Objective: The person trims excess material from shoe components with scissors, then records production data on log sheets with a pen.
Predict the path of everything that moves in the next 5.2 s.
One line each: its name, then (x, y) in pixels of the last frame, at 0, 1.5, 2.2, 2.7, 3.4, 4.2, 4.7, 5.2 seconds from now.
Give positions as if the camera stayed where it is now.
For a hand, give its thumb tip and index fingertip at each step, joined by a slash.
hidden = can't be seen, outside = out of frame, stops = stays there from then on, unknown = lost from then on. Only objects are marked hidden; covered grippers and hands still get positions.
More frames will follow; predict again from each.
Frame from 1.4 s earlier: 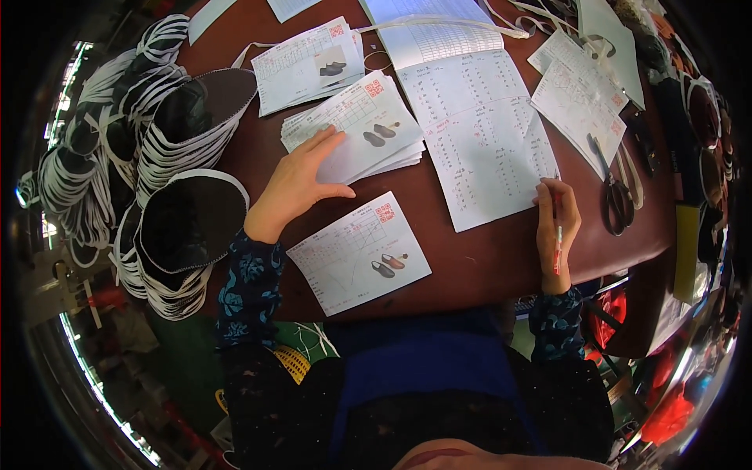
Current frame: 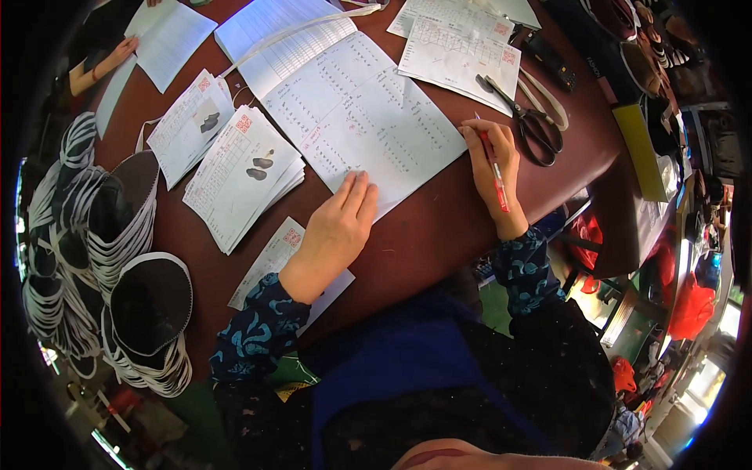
red pen: (493, 167) (433, 200) (418, 163) (429, 176) (444, 182) (488, 163) (484, 168) (475, 173)
open ledger book: (329, 85) (349, 95) (343, 95) stops
order slip picturing gray shoes: (241, 174) (241, 174) (241, 174) (240, 179) (249, 194) (382, 195) stops
left hand: (371, 211)/(373, 187) (324, 144)/(314, 111) (279, 201)/(258, 171) (267, 210)/(264, 192) (271, 222)/(267, 195) (364, 249)/(375, 220) stops
right hand: (468, 131)/(467, 125) (407, 198)/(398, 158) (367, 144)/(363, 138) (389, 153)/(384, 146) (401, 149)/(393, 155) (442, 150)/(444, 132) (440, 148)/(443, 133) (437, 146)/(442, 133)

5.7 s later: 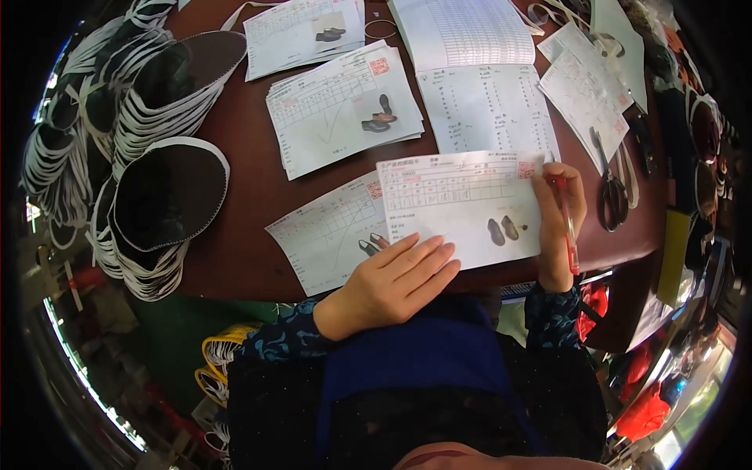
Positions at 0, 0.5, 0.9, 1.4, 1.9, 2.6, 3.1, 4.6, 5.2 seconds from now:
red pen: (566, 223) (417, 238) (526, 209) (511, 98) (498, 120) (504, 122) (514, 113) (551, 171) (547, 171)
order slip picturing gray shoes: (463, 211) (352, 240) (359, 234) stops
order slip picturing black and orange shoes: (345, 112) (345, 112) (345, 112) (345, 112) (345, 112) (345, 112) (345, 112) (311, 15) (303, 32)
left hand: (435, 275)/(452, 264) (352, 220)/(354, 197) (355, 165)/(357, 140) (434, 156)/(440, 118) (436, 168)/(439, 126) unknown
right hand: (537, 178)/(546, 168) (396, 205)/(399, 192) (502, 163)/(498, 151) (444, 80)/(465, 91) (450, 97)/(469, 114) (453, 98)/(471, 115) (463, 88)/(477, 107) (526, 132)/(529, 127) (523, 132)/(525, 127)

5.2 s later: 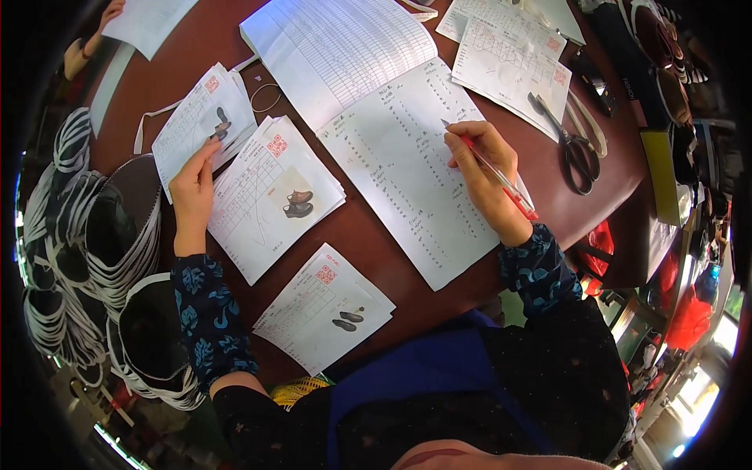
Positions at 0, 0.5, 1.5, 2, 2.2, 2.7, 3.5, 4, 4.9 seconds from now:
red pen: (492, 170) (496, 169) (494, 174) (483, 182) (459, 181) (445, 185) (501, 136) (454, 91) (456, 99)
left hand: (211, 156)/(216, 142) (319, 237)/(304, 197) (316, 229)/(304, 199) (311, 226)/(303, 198) (305, 219)/(305, 197) (300, 212)/(303, 197) (308, 213)/(308, 198) (327, 229)/(315, 198) (411, 198)/(401, 152)
right hand: (450, 140)/(452, 132) (452, 139)/(452, 130) (455, 133)/(445, 136) (438, 148)/(434, 141) (428, 165)/(424, 139) (420, 180)/(409, 149) (453, 93)/(438, 88) (396, 90)/(410, 95) (397, 102)/(424, 113)

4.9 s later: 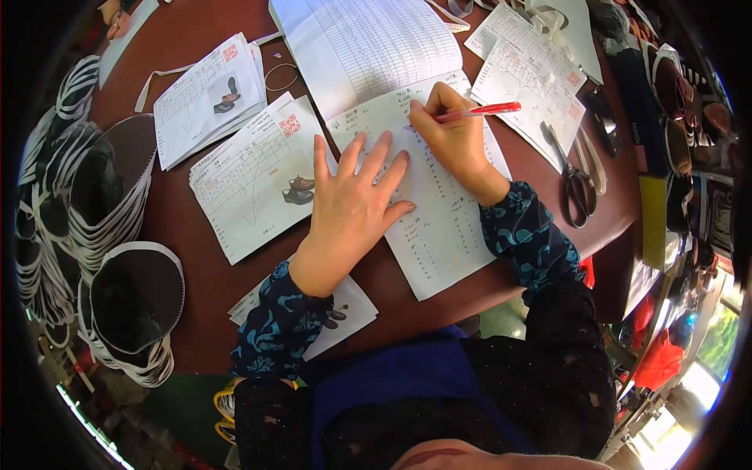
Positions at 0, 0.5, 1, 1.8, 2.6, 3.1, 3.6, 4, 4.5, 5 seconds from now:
red pen: (470, 113) (471, 113) (470, 113) (502, 189) (513, 187) (516, 190) (552, 137) (504, 97) (494, 98) (501, 100)
order slip picturing brown and black shoes: (261, 179) (261, 179) (261, 179) (264, 169) (180, 75) (136, 85) (211, 97) stops
left hand: (408, 204)/(405, 157) (408, 204)/(406, 157) (407, 204)/(406, 156) (278, 219)/(275, 201) (134, 136)/(129, 118) (121, 91)/(121, 73) (272, 128)/(280, 115) (446, 193)/(453, 136) stops
right hand: (410, 106)/(435, 121) (414, 106)/(438, 122) (413, 112)/(434, 122) (481, 167)/(487, 147) (500, 158)/(497, 140) (501, 160)/(498, 141) (497, 102)/(500, 116) (446, 90)/(467, 105) (445, 97)/(463, 108) (450, 97)/(469, 108)

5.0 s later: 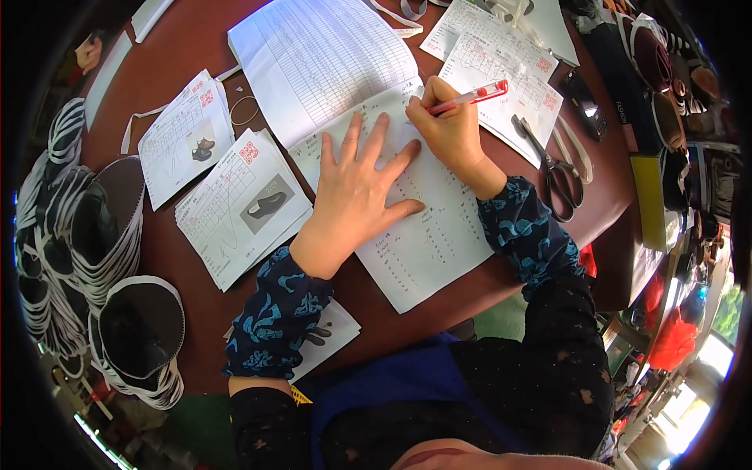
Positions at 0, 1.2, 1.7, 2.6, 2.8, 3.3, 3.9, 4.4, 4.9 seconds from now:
red pen: (463, 100) (515, 186) (512, 189) (439, 201) (441, 197) (440, 197) (443, 191) (437, 204) (436, 210)
order slip picturing a single black loafer: (242, 208) (172, 181) (182, 132) (186, 143) stops
left hand: (415, 205)/(418, 145) (137, 233)/(127, 215) (195, 162)/(196, 145) (374, 284)/(363, 236) (377, 285)/(365, 235) unknown
right hand: (410, 104)/(430, 113) (481, 147)/(475, 137) (479, 149)/(471, 141) (372, 194)/(400, 202) (377, 191)/(405, 199) (377, 191)/(404, 198) (382, 182)/(407, 190) (368, 201)/(396, 208) (367, 203)/(397, 211)

